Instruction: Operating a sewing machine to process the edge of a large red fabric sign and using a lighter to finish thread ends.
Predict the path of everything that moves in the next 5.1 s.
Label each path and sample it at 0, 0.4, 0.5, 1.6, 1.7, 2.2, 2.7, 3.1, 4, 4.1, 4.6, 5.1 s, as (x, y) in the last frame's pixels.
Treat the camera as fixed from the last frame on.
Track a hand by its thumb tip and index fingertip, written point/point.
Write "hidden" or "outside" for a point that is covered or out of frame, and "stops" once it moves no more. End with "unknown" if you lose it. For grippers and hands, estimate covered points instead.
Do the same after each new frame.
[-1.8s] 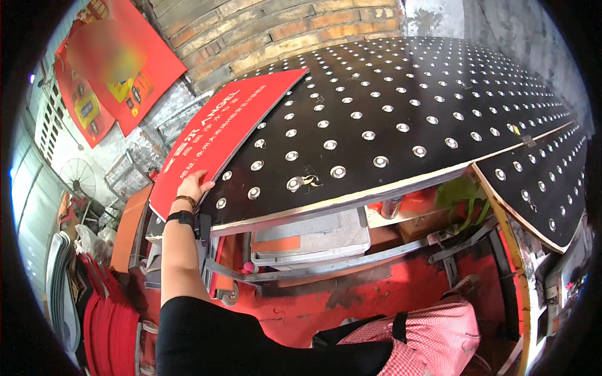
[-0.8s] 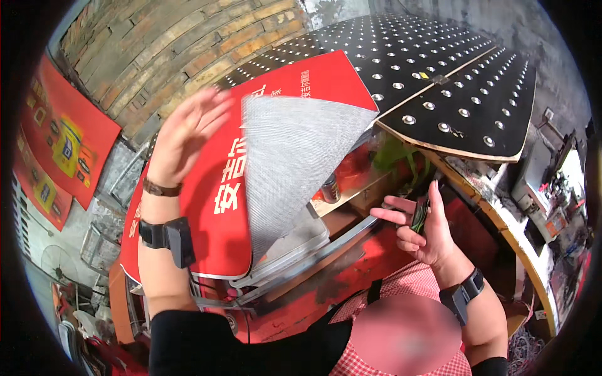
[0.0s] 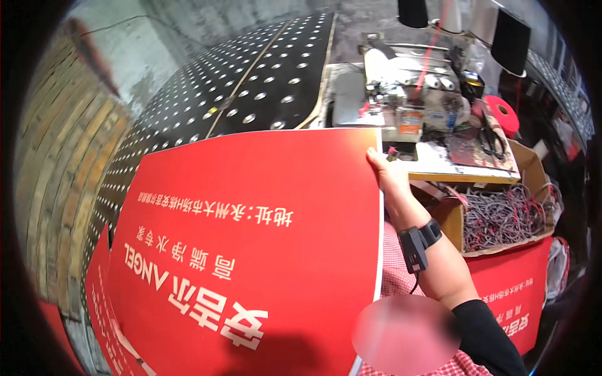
red printed fabric sign: (226, 249) (239, 213) (240, 212) (271, 144) (271, 136) (283, 99) (292, 75) (263, 79) (228, 211) (222, 212) (232, 208) (247, 166)
dark green lighter: (390, 154) (389, 131) (389, 130) (404, 186) (406, 188) (412, 185) (395, 138) (384, 151) (376, 120) (377, 130) (386, 132) (393, 202)
left hand: (113, 325)/(117, 310) (126, 304)/(132, 295) (127, 302)/(133, 294) (160, 209)/(166, 204) (160, 199)/(167, 195) (176, 158)/(175, 156) (197, 123)/(195, 121) (185, 132)/(168, 121) (117, 292)/(121, 283) (109, 294)/(114, 282) (126, 300)/(125, 293) (148, 243)/(160, 232)
right hand: (370, 151)/(367, 156) (370, 127)/(367, 133) (369, 127)/(366, 134) (378, 185)/(388, 158) (378, 188)/(384, 164) (382, 181)/(382, 175) (383, 135)/(382, 129) (368, 143)/(370, 123) (356, 124)/(363, 112) (360, 135)/(365, 118) (372, 137)/(376, 122) (365, 207)/(374, 173)

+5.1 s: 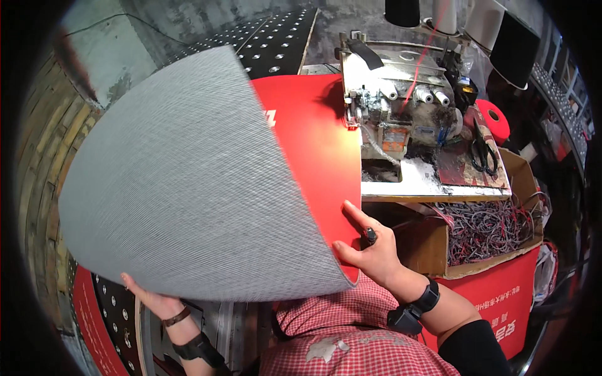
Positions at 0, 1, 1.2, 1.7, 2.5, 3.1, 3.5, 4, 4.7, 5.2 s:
red printed fabric sign: (207, 197) (234, 198) (238, 182) (245, 143) (259, 91) (255, 73) (186, 154) (205, 187) (218, 207) (225, 193)
dark green lighter: (369, 237) (362, 249) (366, 255) (376, 269) (381, 197) (365, 169) (238, 263) (370, 133) (366, 165) (368, 178)
left hand: (121, 277)/(133, 259) (127, 299)/(126, 285) (142, 290)/(136, 277) (147, 242)/(138, 232) (171, 155)/(165, 150) (174, 122)/(165, 121) (151, 267)/(141, 246) (132, 234)/(146, 225) (136, 264)/(147, 248) (118, 263)/(128, 251)
right hand: (336, 243)/(348, 203) (339, 249)/(347, 215) (339, 255)/(348, 220) (346, 271)/(345, 245) (362, 191)/(360, 186) (354, 161)/(357, 145) (243, 252)/(228, 233) (340, 135)/(345, 132) (347, 168)/(352, 147) (351, 174)/(356, 157)

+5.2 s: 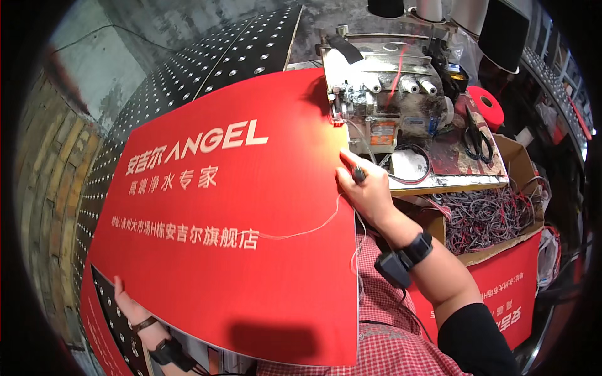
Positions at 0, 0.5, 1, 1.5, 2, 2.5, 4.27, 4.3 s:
red printed fabric sign: (216, 197) (227, 149) (234, 108) (239, 80) (189, 135) (183, 215) (264, 194) (251, 210)
dark green lighter: (358, 174) (370, 229) (378, 212) (355, 148) (233, 236) (313, 218) hidden hidden
left hand: (119, 273)/(128, 260) (140, 226)/(144, 220) (151, 175)/(146, 169) (163, 136)/(160, 135) (140, 218)/(116, 201) (117, 302)/(113, 294) (146, 303)/(104, 247) (146, 306)/(103, 244)
right hand: (341, 171)/(346, 153) (346, 222)/(348, 198) (350, 204)/(351, 196) (348, 146)/(350, 136) (236, 221)/(226, 185) (283, 213)/(291, 213) (333, 252)/(330, 223) (334, 253)/(331, 224)

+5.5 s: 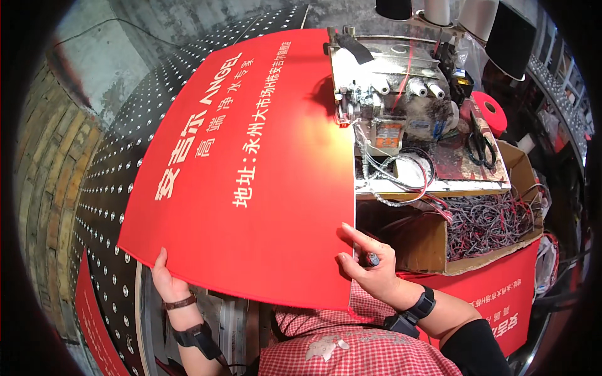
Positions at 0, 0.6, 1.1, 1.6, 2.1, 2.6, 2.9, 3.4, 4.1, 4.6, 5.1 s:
red printed fabric sign: (240, 146) (245, 98) (250, 74) (245, 70) (236, 73) (250, 67) (249, 69) (249, 69) (248, 71) (210, 92) (221, 190)
dark green lighter: (370, 259) (381, 241) (386, 218) (379, 220) (338, 183) (312, 134) (310, 133) (305, 131) (301, 127) (274, 130) (322, 103)
left hand: (162, 248)/(159, 238) (169, 172)/(165, 164) (184, 125)/(179, 118) (171, 119)/(169, 117) (286, 115)/(303, 112) (293, 110)/(293, 103) (294, 113)/(293, 104) (291, 109)/(289, 102) (287, 106)/(286, 99) (193, 139)/(197, 136) (141, 241)/(125, 213)
right hand: (340, 258)/(343, 225) (355, 229)/(349, 213) (363, 207)/(359, 194) (356, 218)/(350, 208) (333, 190)/(325, 182) (316, 118)/(305, 143) (316, 116)/(301, 140) (314, 112)/(297, 138) (309, 108)/(290, 134) (273, 98)/(273, 109) (301, 136)/(289, 123)

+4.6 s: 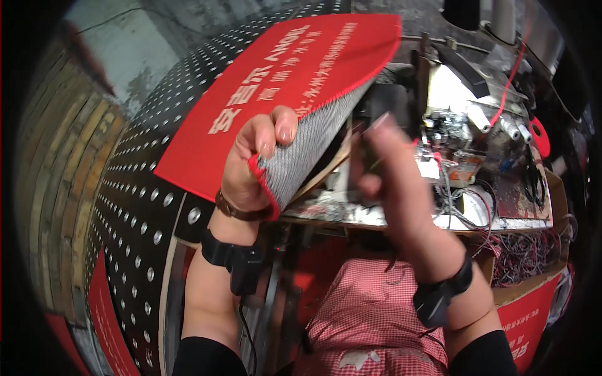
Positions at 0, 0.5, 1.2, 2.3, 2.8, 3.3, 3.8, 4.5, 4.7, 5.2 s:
red printed fabric sign: (277, 89) (283, 205) (552, 310) hidden hidden (516, 341) stops
red printed fabric sign: (108, 324) (108, 324) hidden (119, 359) (163, 324) (184, 344) (243, 358) (268, 286) (279, 268) (289, 217)
dark green lighter: (371, 158) (452, 143) hidden hidden hidden (320, 265) (415, 223) (443, 203) (448, 235) (454, 262)
left hand: (262, 167)/(263, 157) (170, 253)/(151, 219) outside (145, 367)/(140, 365) (117, 261)/(122, 244) outside outside/(141, 364) (154, 339)/(163, 327) (159, 326)/(169, 314) (164, 272)/(172, 262)
right hand: (379, 116)/(367, 127) (414, 177)/(400, 157) unknown

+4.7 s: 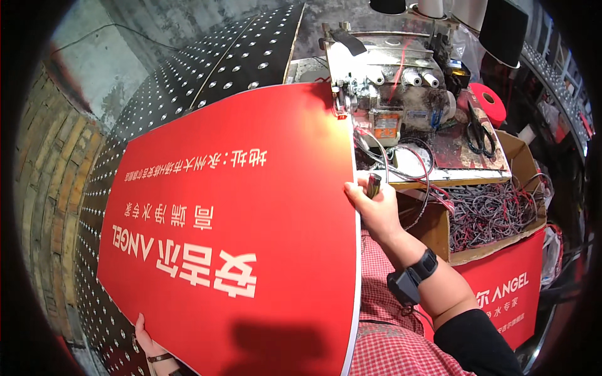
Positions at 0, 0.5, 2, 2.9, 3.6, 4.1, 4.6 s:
red printed fabric sign: (218, 211) (226, 177) (239, 85) (195, 224) (203, 219) (212, 179) (214, 221)
dark green lighter: (373, 185) (381, 205) (354, 154) (358, 119) (360, 182) (362, 240) (356, 271)
left hand: (140, 312)/(148, 301) (142, 261)/(149, 253) (155, 133)/(146, 130) (114, 315)/(121, 300) (137, 321)/(131, 310) (133, 269)/(135, 257) (134, 294)/(115, 271)
right hand: (349, 184)/(346, 186) (352, 207)/(357, 179) (344, 153)/(342, 133) (335, 122)/(339, 115) (342, 180)/(346, 154) (334, 246)/(341, 204) (335, 275)/(334, 239)

